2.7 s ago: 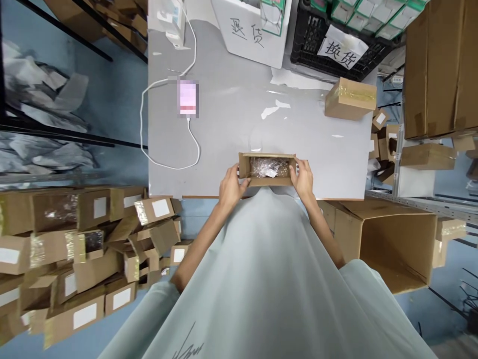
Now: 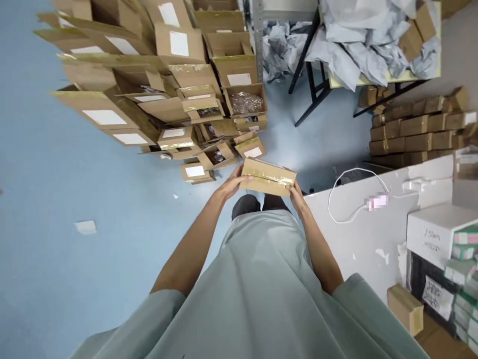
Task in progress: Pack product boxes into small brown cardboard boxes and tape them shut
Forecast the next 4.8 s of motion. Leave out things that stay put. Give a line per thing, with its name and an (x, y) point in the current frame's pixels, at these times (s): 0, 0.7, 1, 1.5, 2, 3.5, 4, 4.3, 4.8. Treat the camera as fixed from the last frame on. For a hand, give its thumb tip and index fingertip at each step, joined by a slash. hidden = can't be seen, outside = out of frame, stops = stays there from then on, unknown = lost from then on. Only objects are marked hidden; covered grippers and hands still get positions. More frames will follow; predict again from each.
small brown box with bubble wrap inside: (267, 177) (244, 152) (238, 148) (262, 173) stops
left hand: (251, 177)/(251, 161) (224, 133)/(222, 129) (224, 135)/(220, 133) (227, 151)/(226, 148) (222, 165)/(224, 161) (197, 220)/(197, 214) (228, 228)/(229, 220) (291, 248)/(294, 245) (355, 337)/(351, 333)
right hand: (286, 184)/(284, 174) (249, 129)/(248, 127) (248, 136)/(253, 135) (264, 145)/(265, 144) (272, 177)/(272, 176) (282, 218)/(282, 212) (284, 238)/(283, 234) (321, 266)/(319, 261) outside/(354, 352)

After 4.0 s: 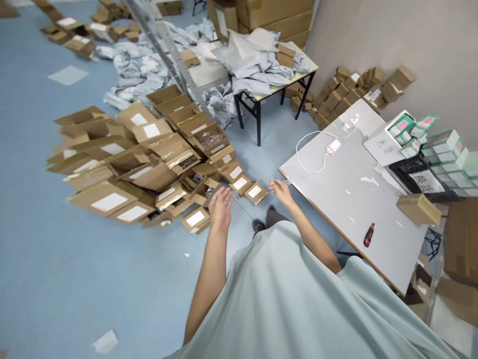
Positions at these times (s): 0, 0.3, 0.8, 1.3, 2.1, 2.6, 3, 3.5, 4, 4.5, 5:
left hand: (226, 192)/(224, 189) (278, 187)/(279, 183) (376, 232)/(372, 231) (400, 336)/(396, 326) outside outside outside outside outside outside outside
right hand: (269, 181)/(268, 182) (306, 186)/(305, 187) (389, 248)/(387, 246) outside outside outside outside outside outside outside outside

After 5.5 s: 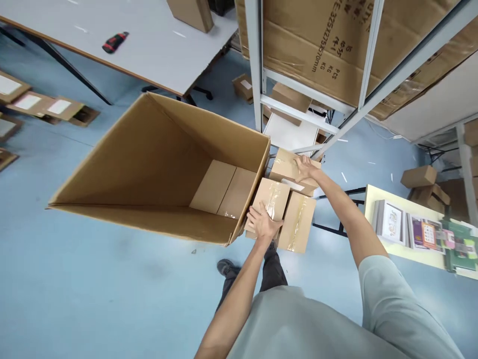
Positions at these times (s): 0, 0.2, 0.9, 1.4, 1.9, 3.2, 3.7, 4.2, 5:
small narrow taped brown box: (190, 12) (190, 12) (190, 12) (190, 12) (190, 12) (190, 12) (190, 12) (190, 12) (176, 22)
wide taped brown carton: (268, 206) (262, 210) outside outside outside outside outside outside outside
taped brown carton: (295, 172) (304, 165) (61, 168) outside outside outside outside outside outside
left hand: (280, 222)/(259, 202) (273, 231)/(248, 206) outside outside outside outside outside outside outside
right hand: (296, 185)/(294, 161) (304, 182)/(306, 154) (38, 191)/(84, 141) outside outside outside outside outside (150, 9)/outside

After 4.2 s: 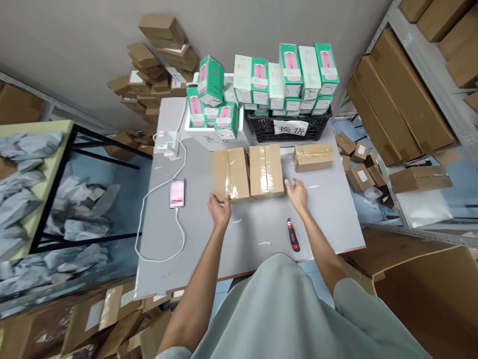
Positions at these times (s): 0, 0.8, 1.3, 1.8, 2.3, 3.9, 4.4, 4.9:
small narrow taped brown box: (313, 157) (318, 167) (296, 236) (240, 256) (243, 251) (241, 240) (238, 246) (244, 239)
left hand: (230, 192)/(215, 189) (254, 237)/(253, 226) (248, 255)/(251, 237) (219, 275)/(218, 245) (229, 272)/(227, 248) (223, 263)/(224, 250) (217, 247)/(219, 247) (223, 258)/(216, 245)
right hand: (286, 180)/(291, 179) (312, 175)/(308, 155) (291, 251)/(286, 223) (232, 271)/(219, 246) (253, 266)/(264, 238) (255, 254)/(260, 244) (253, 238)/(260, 245) (266, 243)/(272, 234)

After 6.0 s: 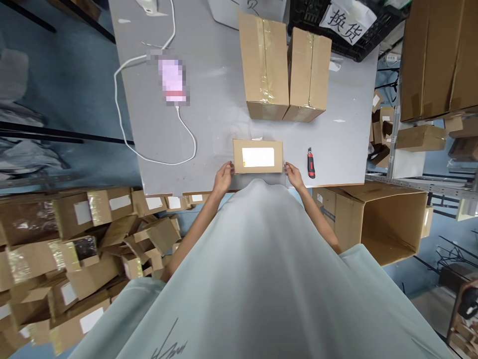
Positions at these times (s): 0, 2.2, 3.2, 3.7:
right hand: (281, 163)/(280, 162) (264, 160)/(262, 159) (290, 152)/(288, 148) (271, 155)/(275, 150)

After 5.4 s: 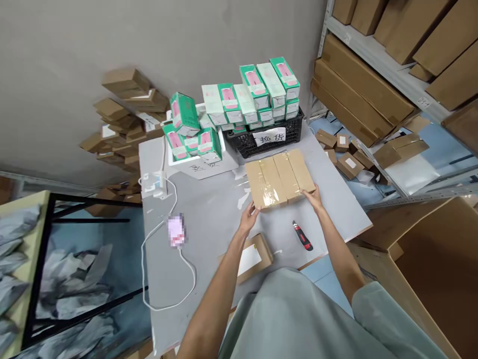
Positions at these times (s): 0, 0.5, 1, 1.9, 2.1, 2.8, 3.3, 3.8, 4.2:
small narrow taped brown box: (252, 257) (252, 257) (244, 261) stops
wide taped brown carton: (265, 183) (271, 172) stops
taped brown carton: (294, 175) (296, 163) stops
red and black utility knife: (302, 235) (302, 235) (302, 235) (299, 229) (293, 231) (230, 275) (229, 275) (249, 258) (282, 239)
left hand: (261, 204)/(256, 197) (246, 216)/(241, 214) unknown
right hand: (298, 187)/(307, 180) (297, 201)/(301, 198) (260, 238)/(265, 243) (300, 233)/(302, 222) (296, 233)/(295, 223) (234, 273)/(240, 265) (232, 273)/(239, 264) (232, 274)/(237, 265) (275, 240)/(277, 238)

